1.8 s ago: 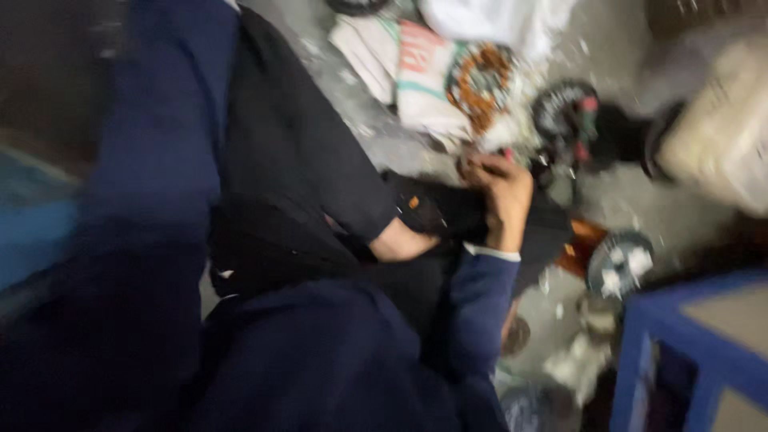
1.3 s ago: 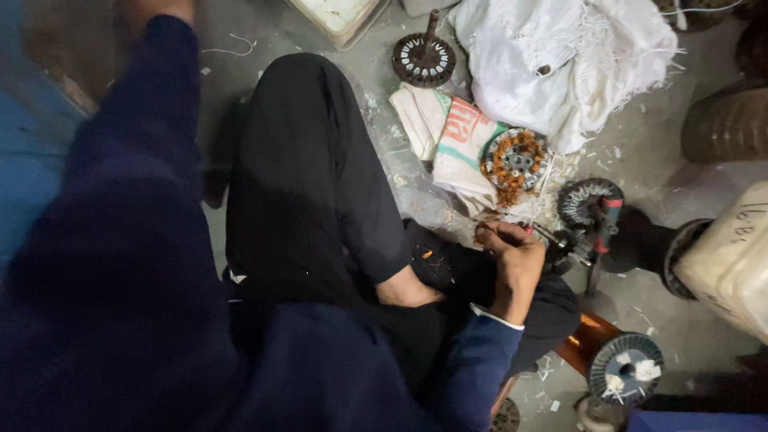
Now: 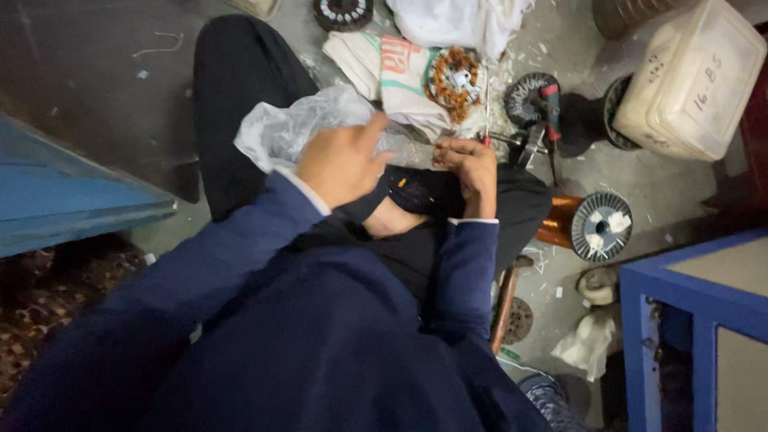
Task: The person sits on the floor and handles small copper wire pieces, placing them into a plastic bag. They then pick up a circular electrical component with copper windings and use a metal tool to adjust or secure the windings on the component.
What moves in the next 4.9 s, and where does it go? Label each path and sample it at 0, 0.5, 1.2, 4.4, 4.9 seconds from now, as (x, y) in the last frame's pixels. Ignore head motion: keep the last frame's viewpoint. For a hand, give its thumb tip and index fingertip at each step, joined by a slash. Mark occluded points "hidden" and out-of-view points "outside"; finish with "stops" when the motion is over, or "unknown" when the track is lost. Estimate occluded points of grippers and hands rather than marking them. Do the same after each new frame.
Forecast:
translucent plastic bag: (300, 130) (342, 116) (413, 114) hidden hidden
clump of copper wire scraps: (442, 154) (466, 157) (447, 155) hidden hidden
left hand: (387, 160)/(380, 128) (417, 149)/(411, 133) (411, 161)/(415, 129) unknown
right hand: (441, 153)/(442, 145) (470, 159)/(470, 147) (444, 154)/(448, 136) (413, 195)/(409, 169) (428, 189)/(426, 175)

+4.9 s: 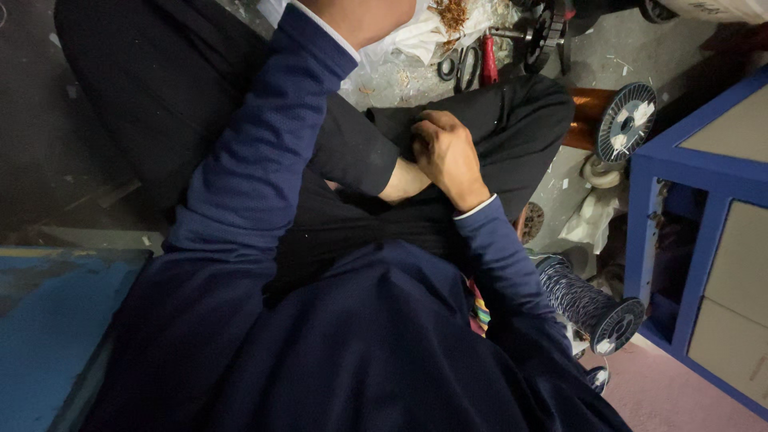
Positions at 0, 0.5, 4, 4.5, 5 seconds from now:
translucent plastic bag: hidden (429, 20) hidden hidden outside
right hand: (420, 142)/(415, 127) (487, 39)/(487, 36) (445, 3)/outside (409, 24)/outside (409, 16)/(418, 20)

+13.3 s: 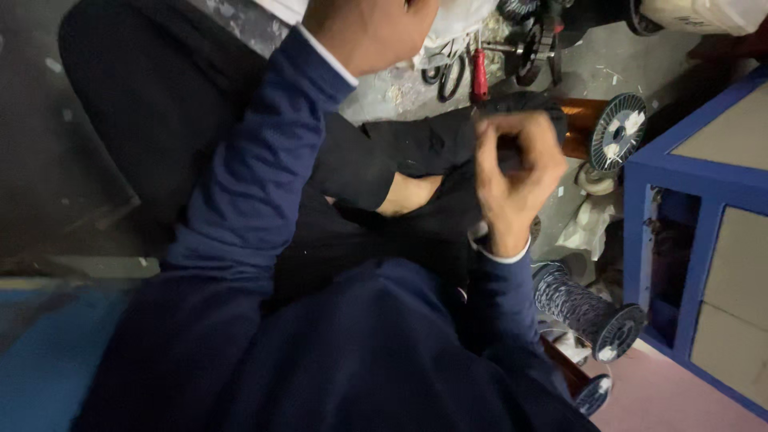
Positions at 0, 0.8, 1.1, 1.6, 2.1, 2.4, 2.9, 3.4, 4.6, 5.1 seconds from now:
translucent plastic bag: (454, 20) outside outside outside outside outside outside outside outside outside
small tuft of copper wire: hidden hidden hidden hidden (482, 10) outside hidden hidden hidden hidden
left hand: outside/(411, 12) outside outside outside outside outside outside outside outside outside
right hand: (481, 122)/(485, 129) (441, 31)/outside (440, 43)/outside (450, 24)/(453, 0) (486, 6)/outside outside outside outside outside outside

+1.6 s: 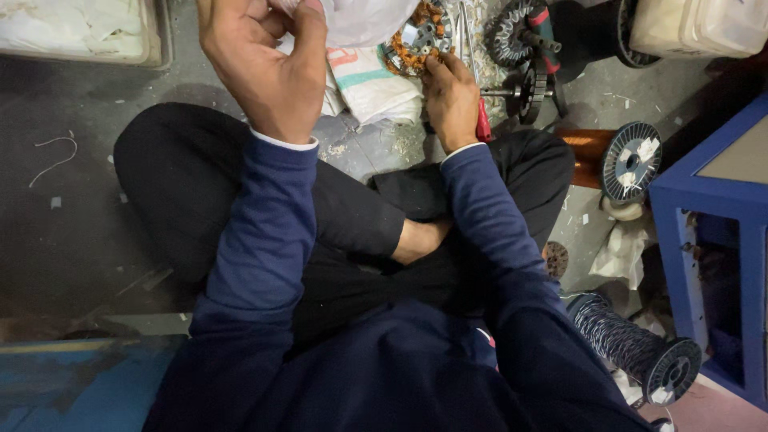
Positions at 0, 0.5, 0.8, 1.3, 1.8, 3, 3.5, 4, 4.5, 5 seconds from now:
translucent plastic bag: (364, 19) (377, 30) (390, 35) (390, 42) (345, 17) (359, 19) (361, 24) (361, 29) (362, 34) (374, 32)
round stator with copper windings: (416, 38) (416, 38) (416, 38) (411, 42) (408, 44) (407, 43) (408, 45) (408, 53) stops
small tuft of copper wire: hidden (457, 63) (493, 37) hidden hidden hidden hidden hidden hidden hidden
left hand: outside (325, 5)/(308, 8) (348, 23)/(328, 29) (368, 33)/(349, 26) outside outside outside/(308, 13) unknown
right hand: (430, 77)/(430, 58) (460, 59)/(462, 47) (489, 42)/(500, 25) (410, 33)/(401, 14) (402, 48)/(423, 2) (386, 50)/(379, 24) (392, 52)/(389, 46) (438, 20)/(438, 11) (394, 32)/(374, 22) (431, 79)/(428, 43)

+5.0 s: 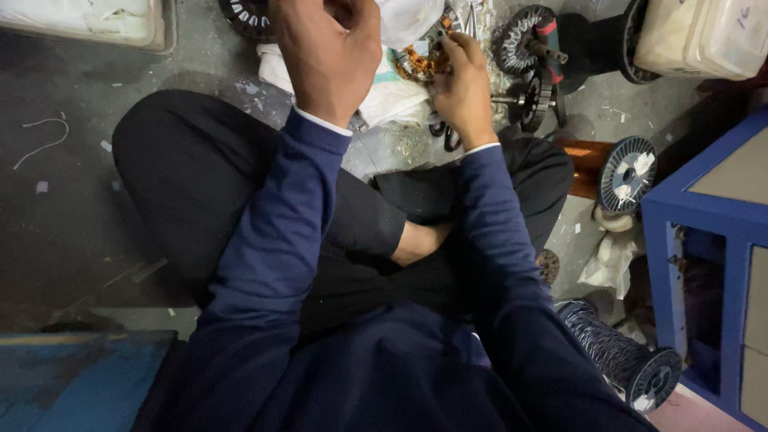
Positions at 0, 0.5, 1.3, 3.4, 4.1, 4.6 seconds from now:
translucent plastic bag: (407, 20) (410, 21) (411, 21) (414, 31) (418, 37) (425, 44)
left hand: outside/(354, 11) outside/(352, 13) outside/(356, 4) outside/(346, 5) (397, 12)/(378, 27) outside/(373, 16)
right hand: (448, 76)/(449, 39) (435, 71)/(433, 64) (432, 84)/(430, 63) (482, 62)/(483, 53) (435, 18)/(445, 9) (443, 84)/(450, 63)

